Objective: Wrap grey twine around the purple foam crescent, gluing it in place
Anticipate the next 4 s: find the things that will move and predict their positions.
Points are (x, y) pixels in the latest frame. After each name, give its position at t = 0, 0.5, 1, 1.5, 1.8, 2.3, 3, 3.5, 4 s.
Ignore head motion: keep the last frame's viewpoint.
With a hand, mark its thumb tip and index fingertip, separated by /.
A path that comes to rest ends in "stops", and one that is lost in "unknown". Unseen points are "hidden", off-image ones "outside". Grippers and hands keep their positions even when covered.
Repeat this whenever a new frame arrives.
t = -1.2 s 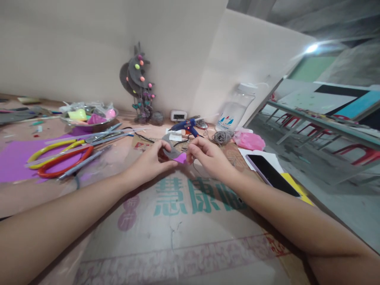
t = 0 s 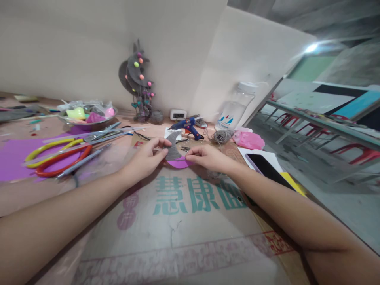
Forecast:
loose grey twine strand: (199, 164) (186, 158) (186, 157) (186, 161) (186, 159) (187, 157) (187, 155) (198, 159) (200, 161)
left hand: (169, 150)/(170, 146) (170, 152)/(172, 148) (170, 153)/(172, 148) (170, 153)/(172, 148) (170, 153)/(172, 148) (173, 161)/(179, 147) stops
right hand: (185, 158)/(187, 163) (187, 155)/(189, 159) (187, 153)/(188, 157) (186, 152)/(185, 149) (182, 164)/(182, 162) (183, 157)/(182, 161) (189, 150)/(185, 150) (195, 147)/(187, 142) (201, 142)/(196, 140)

